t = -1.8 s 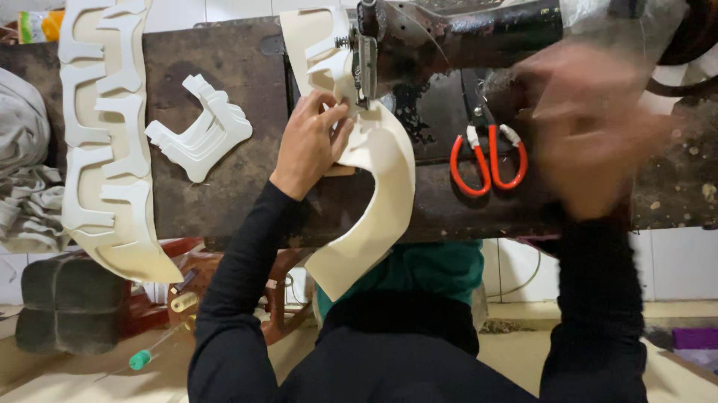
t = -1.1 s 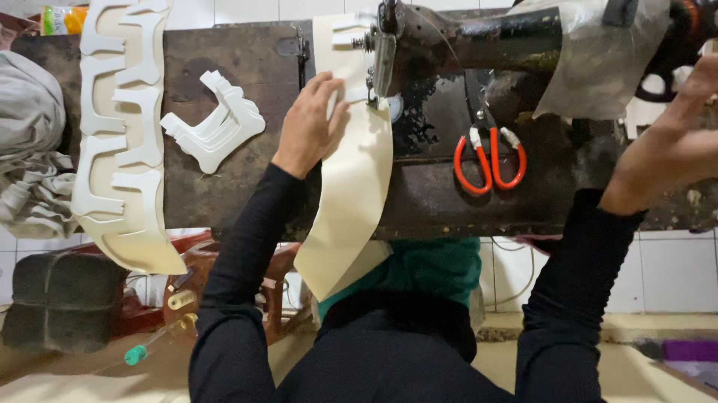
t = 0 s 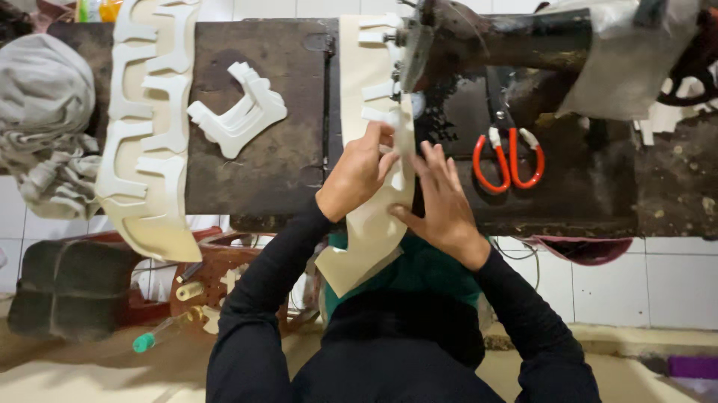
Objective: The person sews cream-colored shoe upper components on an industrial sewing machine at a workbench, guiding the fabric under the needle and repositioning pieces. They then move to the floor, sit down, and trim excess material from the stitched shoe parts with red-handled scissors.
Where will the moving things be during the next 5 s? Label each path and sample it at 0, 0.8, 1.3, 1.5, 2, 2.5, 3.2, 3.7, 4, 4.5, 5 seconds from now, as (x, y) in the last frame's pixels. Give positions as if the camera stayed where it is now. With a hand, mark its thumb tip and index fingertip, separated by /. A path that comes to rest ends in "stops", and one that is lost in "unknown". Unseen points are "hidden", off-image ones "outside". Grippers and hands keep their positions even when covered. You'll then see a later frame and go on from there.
long cream fabric strip: (379, 196) (381, 194) (385, 197) (377, 190) (371, 187) (351, 175) (334, 165) (335, 173) (358, 186) (388, 185) (390, 193)
white U-shaped shoe piece: (393, 132) (402, 144) (405, 152) (396, 145) (393, 144) (382, 127) (361, 131) (362, 139) (386, 142) (403, 142) (405, 136)
left hand: (396, 153)/(389, 131) (389, 131)/(401, 112) (413, 132)/(397, 113) (404, 129)/(395, 112) (401, 127)/(394, 112) (389, 124)/(390, 111) (380, 122)/(383, 110) (387, 126)/(383, 113) (397, 131)/(391, 114) (409, 135)/(395, 112) (409, 154)/(411, 127)
right hand: (390, 209)/(413, 153) (402, 220)/(414, 190) (440, 195)/(444, 176) (662, 45)/(655, 55) outside/(713, 59) (449, 103)/(446, 104) (433, 81)/(444, 33) (431, 83)/(429, 74) (434, 79)/(429, 73) (417, 138)/(429, 111) (401, 215)/(420, 186)

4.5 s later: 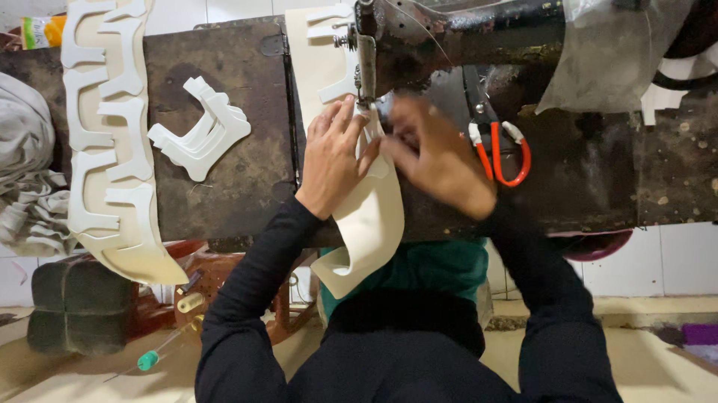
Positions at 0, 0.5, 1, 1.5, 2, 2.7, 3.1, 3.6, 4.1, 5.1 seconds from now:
long cream fabric strip: (368, 190) (370, 201) (383, 199) (380, 197) (378, 195) (375, 195) (364, 190) (347, 181) (341, 172) (336, 163)
white U-shaped shoe piece: (376, 148) (376, 142) (377, 143) (377, 142) (378, 139) (375, 137) (372, 131) (365, 120) (359, 105) (350, 86)
left hand: (381, 140)/(364, 117) (383, 160)/(382, 132) (383, 164)/(368, 129) (380, 165)/(369, 129) (381, 165)/(369, 129) (379, 163)/(368, 127) (372, 156)/(368, 123) (366, 139)/(350, 95) (359, 126)/(352, 98) (345, 106)/(355, 91)
right hand: (386, 147)/(397, 116) (379, 227)/(395, 196) (397, 138)/(389, 119) (392, 136)/(380, 119) (392, 134)/(381, 118) (395, 134)/(381, 117) (395, 133)/(381, 117) (394, 133)/(379, 116) (397, 112)/(390, 101) (401, 88)/(389, 79)

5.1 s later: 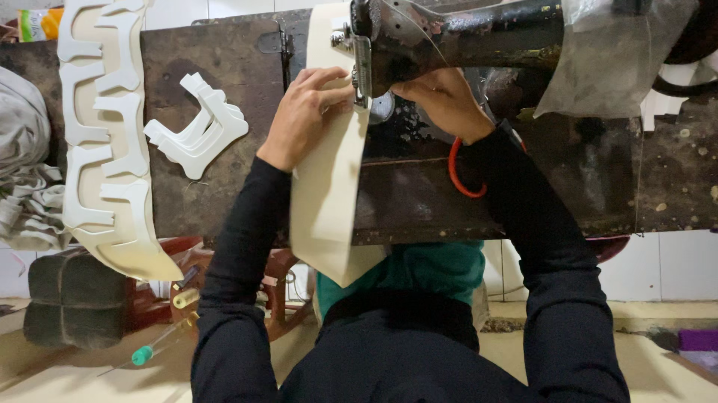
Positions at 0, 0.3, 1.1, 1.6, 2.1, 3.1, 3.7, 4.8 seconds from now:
long cream fabric strip: (332, 162) (363, 161) (386, 159) (380, 159) (362, 157) (347, 164) (361, 205) (351, 195)
white U-shaped shoe piece: (348, 85) (345, 79) (342, 77) (343, 69) (343, 68) (346, 70) hidden hidden
white U-shaped shoe piece: (217, 141) (217, 141) (217, 141) (217, 141) (217, 141) (289, 145) (366, 153) (362, 142)
left hand: (343, 105)/(353, 90) (351, 121)/(346, 104) (354, 125)/(347, 115) (348, 117)/(347, 101) (339, 107)/(332, 89) (288, 162)/(284, 155) (351, 138)/(358, 122) (372, 134)/(363, 117)
right hand: (399, 88)/(388, 79) (401, 89)/(424, 109) (398, 88)/(388, 77) unknown

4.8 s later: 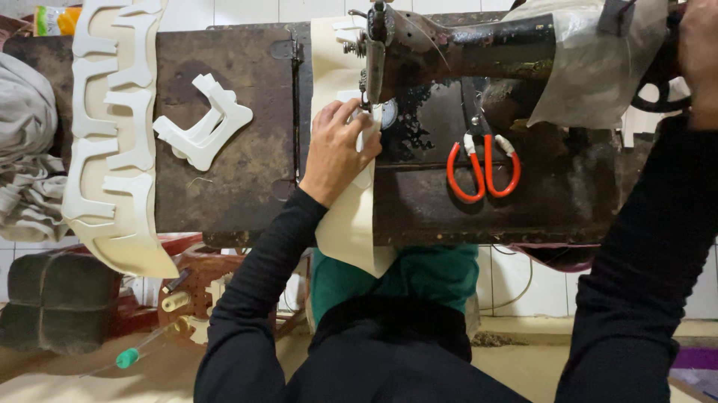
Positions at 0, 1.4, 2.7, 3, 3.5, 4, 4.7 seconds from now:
long cream fabric strip: (353, 196) (295, 170) (368, 194) (365, 195) (368, 197) (370, 194) (351, 174)
white U-shaped shoe piece: (366, 146) (334, 139) (375, 149) (373, 144) (373, 147) (375, 145) (366, 125)
left hand: (375, 138)/(368, 122) (350, 128)/(354, 116) (379, 147)/(366, 123) (376, 162)/(382, 143) (374, 165)/(367, 135) (373, 163)/(368, 130) (365, 141)/(352, 104)

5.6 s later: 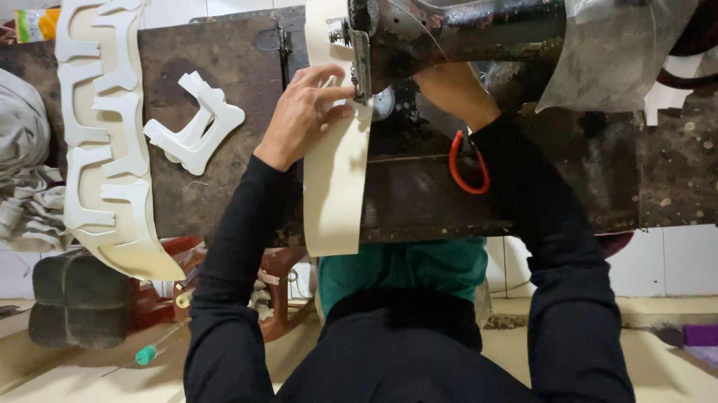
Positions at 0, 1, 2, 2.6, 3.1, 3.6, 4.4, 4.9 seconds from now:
long cream fabric strip: (339, 157) (378, 156) (394, 161) (392, 156) (383, 151) (361, 148) (363, 204) (364, 199)
white U-shaped shoe piece: (350, 87) (342, 75) (339, 73) (338, 70) (343, 63) (348, 70) (346, 68) hidden
white U-shaped shoe piece: (215, 134) (215, 134) (215, 134) (215, 134) (215, 134) (215, 134) (348, 143) (370, 148)
left hand: (347, 111)/(353, 94) (348, 118)/(346, 100) (351, 114)/(343, 101) (349, 118)/(343, 105) (346, 107)/(345, 86) (313, 133)/(293, 105) (341, 164)/(335, 148) (350, 132)/(360, 114)
right hand: (406, 73)/(408, 73) (410, 70)/(397, 60) (398, 71)/(390, 59) (422, 99)/(427, 100) outside unknown

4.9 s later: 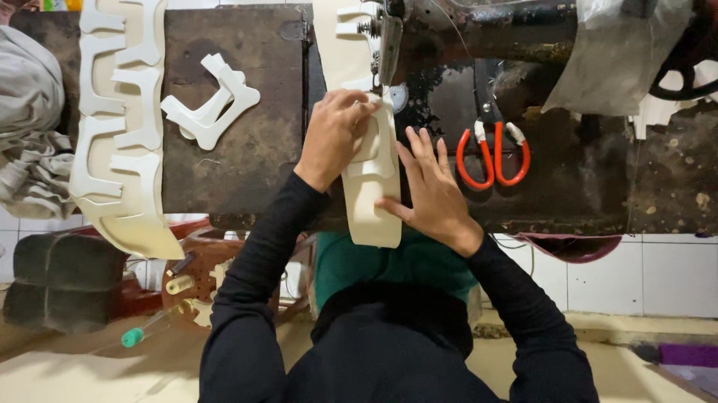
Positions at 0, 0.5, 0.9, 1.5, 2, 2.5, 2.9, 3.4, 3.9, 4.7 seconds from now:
long cream fabric strip: (372, 188) (370, 187) (373, 188) (374, 185) (364, 185) (362, 184) (315, 165) (308, 157) (306, 159) (368, 173)
white U-shaped shoe piece: (381, 140) (379, 141) (382, 142) (383, 145) (376, 141) (375, 139) (347, 130) (339, 129) (341, 128) (373, 141)
left hand: (365, 122)/(377, 105) (365, 120)/(373, 108) (365, 124)/(375, 111) (390, 118)/(378, 104) (386, 118)/(376, 106) (385, 118)/(375, 107) (370, 114)/(367, 102) (364, 111)/(365, 98) (365, 115)/(359, 106) (383, 122)/(372, 109)
right hand: (375, 204)/(402, 139) (377, 208)/(398, 143) (377, 208)/(396, 144) (399, 195)/(409, 142) (646, 55)/(674, 33) (655, 68)/(676, 51) (428, 88)/(424, 81) (434, 83)/(436, 75) (426, 80)/(426, 74) (413, 73)/(415, 68)

